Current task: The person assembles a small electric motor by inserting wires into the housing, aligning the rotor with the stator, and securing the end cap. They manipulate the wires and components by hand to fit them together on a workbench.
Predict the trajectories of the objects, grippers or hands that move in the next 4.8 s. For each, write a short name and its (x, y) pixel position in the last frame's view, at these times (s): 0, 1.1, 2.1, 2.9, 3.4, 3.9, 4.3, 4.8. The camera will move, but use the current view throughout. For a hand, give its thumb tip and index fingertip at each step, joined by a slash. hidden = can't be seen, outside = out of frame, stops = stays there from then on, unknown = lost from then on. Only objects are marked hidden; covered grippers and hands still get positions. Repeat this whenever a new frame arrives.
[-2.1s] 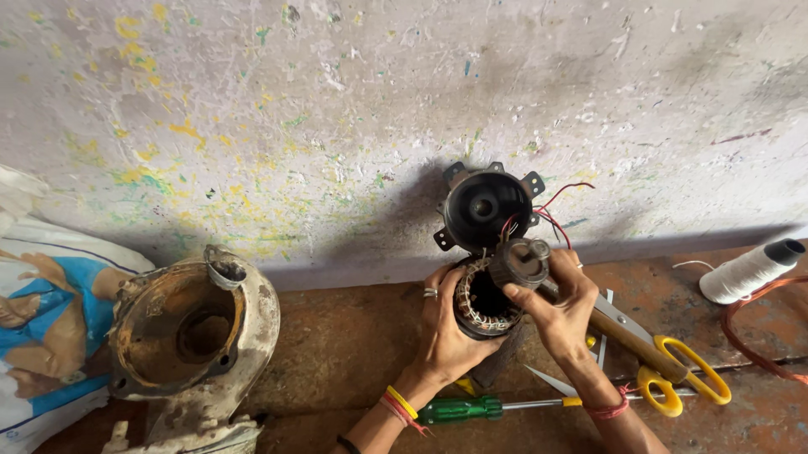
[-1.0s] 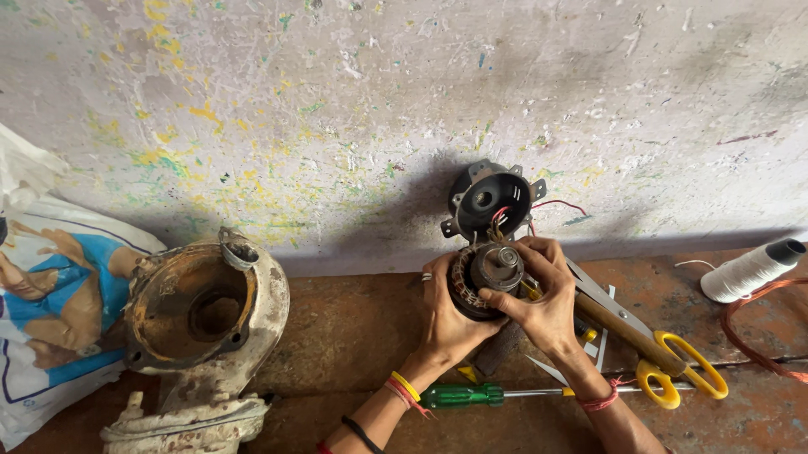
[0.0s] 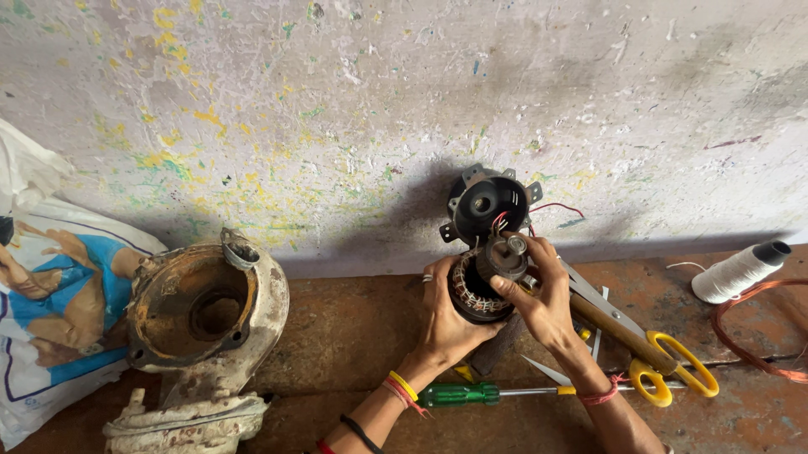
metal rotor with shaft: (504, 259) (492, 275) (499, 281) (488, 266) (479, 270) hidden hidden hidden
black motor housing with wound stator: (482, 288) (483, 289) (490, 296) (482, 288) (475, 283) (461, 285) (448, 287) (457, 278)
black motor end cap: (489, 207) (489, 206) (493, 207) (475, 217) (479, 217) (462, 231) (462, 237) (463, 218)
left hand: (505, 315)/(458, 257) (506, 318)/(457, 257) (510, 324)/(465, 261) (505, 328)/(450, 249) (499, 323)/(445, 251) (490, 312)/(435, 250) (484, 312)/(424, 245) (481, 305)/(414, 239)
right hand: (488, 282)/(506, 235) (487, 304)/(499, 237) (519, 170)/(514, 192) (498, 224)/(486, 172) (486, 243)/(485, 180) (475, 267)/(476, 215) (471, 301)/(479, 265) (499, 289)/(498, 270)

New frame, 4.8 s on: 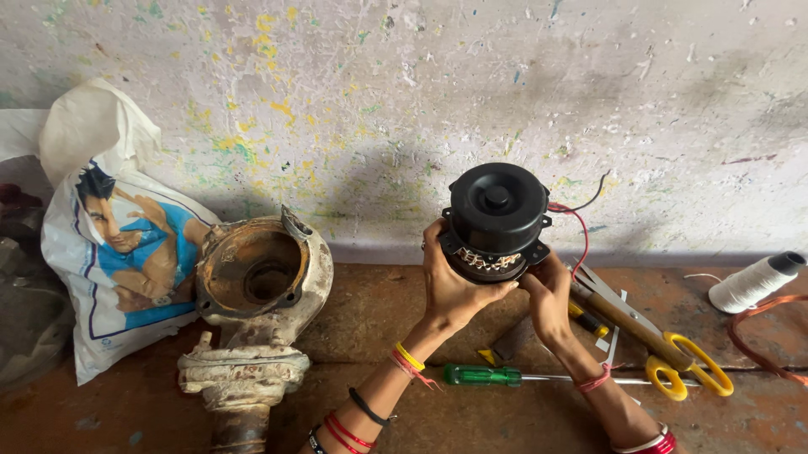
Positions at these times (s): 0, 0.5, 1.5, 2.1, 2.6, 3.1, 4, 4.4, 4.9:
black motor housing with wound stator: (489, 261) (489, 261) (531, 267) (500, 266) (489, 276) (485, 279) (474, 288) stops
black motor end cap: (497, 207) (491, 204) (501, 213) (454, 231) (427, 244) (430, 258) (424, 276) (426, 272) (431, 273)
left hand: (513, 281)/(455, 219) (516, 284)/(457, 222) (465, 275)/(455, 197) (411, 249)/(442, 232) (413, 245)/(428, 236) (439, 261)/(429, 238) (426, 258)/(430, 250) (427, 250)/(418, 231) (428, 247)/(425, 227)
right hand: (525, 277)/(525, 260) (516, 290)/(500, 271) (543, 282)/(544, 268) (532, 274)/(512, 270) (517, 286)/(520, 296) (520, 293)/(515, 285) (506, 301)/(500, 289) (509, 300)/(500, 289) (470, 304)/(492, 232)

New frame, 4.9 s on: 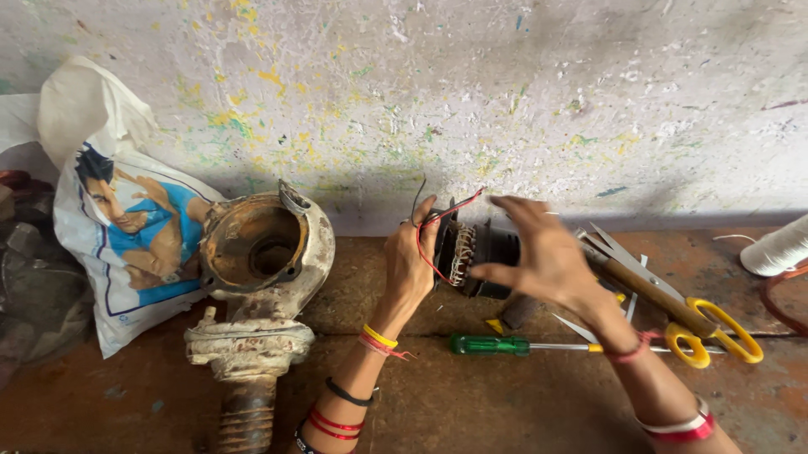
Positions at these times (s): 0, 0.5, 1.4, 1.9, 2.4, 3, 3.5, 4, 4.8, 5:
left hand: (434, 218)/(431, 198) (430, 219)/(428, 193) (428, 225)/(424, 220) (428, 229)/(427, 218) (431, 232)/(433, 223) (435, 234)/(426, 214) (442, 245)/(433, 209) (446, 238)/(436, 213) (424, 230)/(438, 211) (418, 235)/(439, 212)
right hand: (479, 275)/(501, 200) (438, 284)/(440, 186) (445, 282)/(450, 207) (447, 278)/(451, 203) (452, 282)/(451, 202) (437, 287)/(445, 207) (485, 289)/(498, 199) (489, 310)/(498, 226) (490, 303)/(502, 227) (492, 289)/(504, 226)

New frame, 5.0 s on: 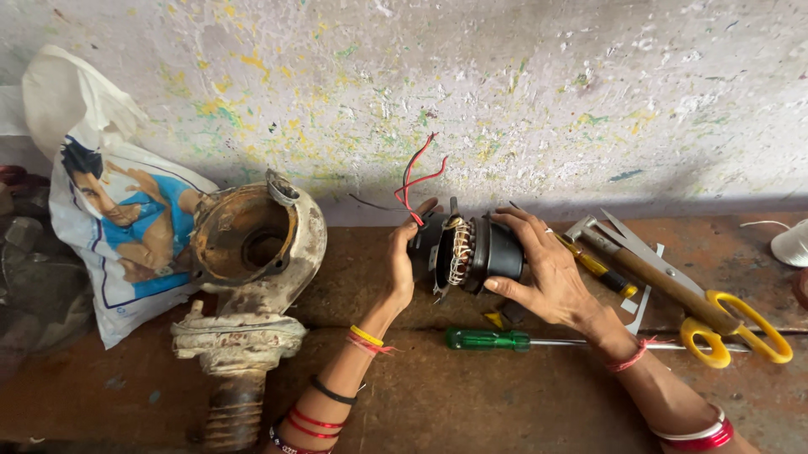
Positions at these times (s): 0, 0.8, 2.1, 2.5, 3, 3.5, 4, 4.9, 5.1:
black motor end cap: (431, 247) (430, 244) (447, 245) (449, 254) (448, 248) (436, 249) (436, 254) (442, 255) (443, 256)
left hand: (411, 227)/(435, 203) (421, 226)/(424, 194) (460, 261)/(440, 200) (458, 258)/(444, 202) (459, 260)/(442, 201) (442, 234)/(444, 212) (444, 235)/(443, 206) (440, 228)/(442, 218) (437, 227)/(439, 220)
right hand: (486, 285)/(501, 217) (462, 201)/(449, 188) (436, 202)/(442, 199) (432, 226)/(440, 217) (439, 210)/(449, 202) (488, 238)/(482, 193) (481, 273)/(471, 220) (471, 283)/(478, 205) (482, 288)/(490, 186)

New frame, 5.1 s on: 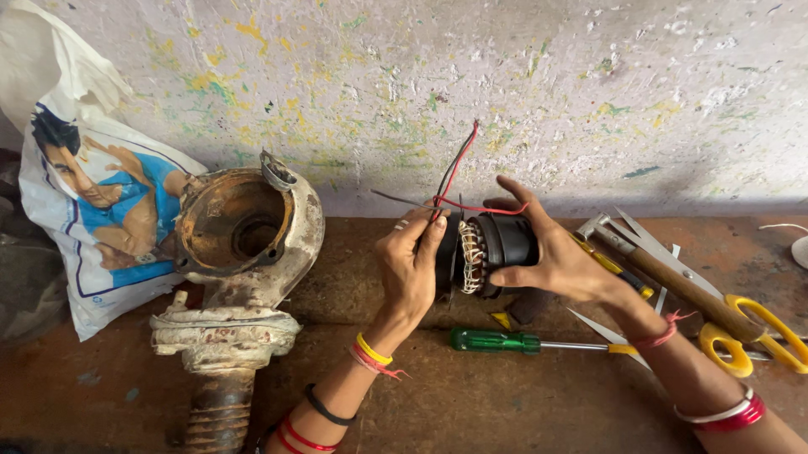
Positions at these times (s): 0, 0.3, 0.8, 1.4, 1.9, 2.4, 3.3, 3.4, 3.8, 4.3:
black motor housing with wound stator: (499, 255) (499, 253) (496, 251) (491, 251) (489, 254) (486, 244) (479, 240) (476, 241) (477, 261) (485, 268)
black motor end cap: (446, 251) (443, 252) (433, 249) (423, 241) (419, 242) (427, 230) (430, 223) (429, 222) (445, 220) (461, 221)
left hand: (441, 219)/(442, 213) (443, 217)/(442, 207) (437, 218)/(432, 197) (420, 214)/(427, 205) (413, 219)/(428, 199) (418, 218)/(421, 189) (415, 192)/(414, 184) (416, 189)/(416, 183) (437, 185)/(445, 183) (457, 186)/(466, 185)
right hand: (487, 287)/(498, 176) (500, 308)/(488, 191) (502, 307)/(491, 197) (508, 307)/(495, 200) (503, 307)/(490, 212) (483, 298)/(504, 203) (486, 288)/(507, 202) (486, 286)/(508, 205) (523, 244)/(518, 238) (506, 244)/(508, 202)

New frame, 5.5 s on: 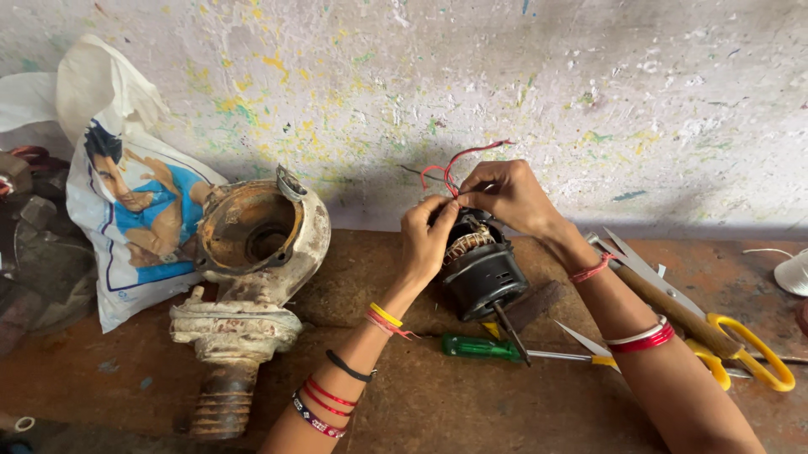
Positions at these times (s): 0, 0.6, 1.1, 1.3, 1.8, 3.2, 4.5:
left hand: (455, 205)/(455, 208) (459, 219)/(464, 210) (467, 206)/(458, 203) (465, 197)/(459, 193) (451, 198)/(458, 200) (552, 282)/(530, 268) (476, 236)/(466, 203)
right hand: (465, 202)/(463, 195) (475, 198)/(470, 195) (483, 204)/(477, 205) (480, 208)/(474, 202) (472, 199)/(470, 195) (476, 195)/(476, 199) (466, 206)/(468, 197)

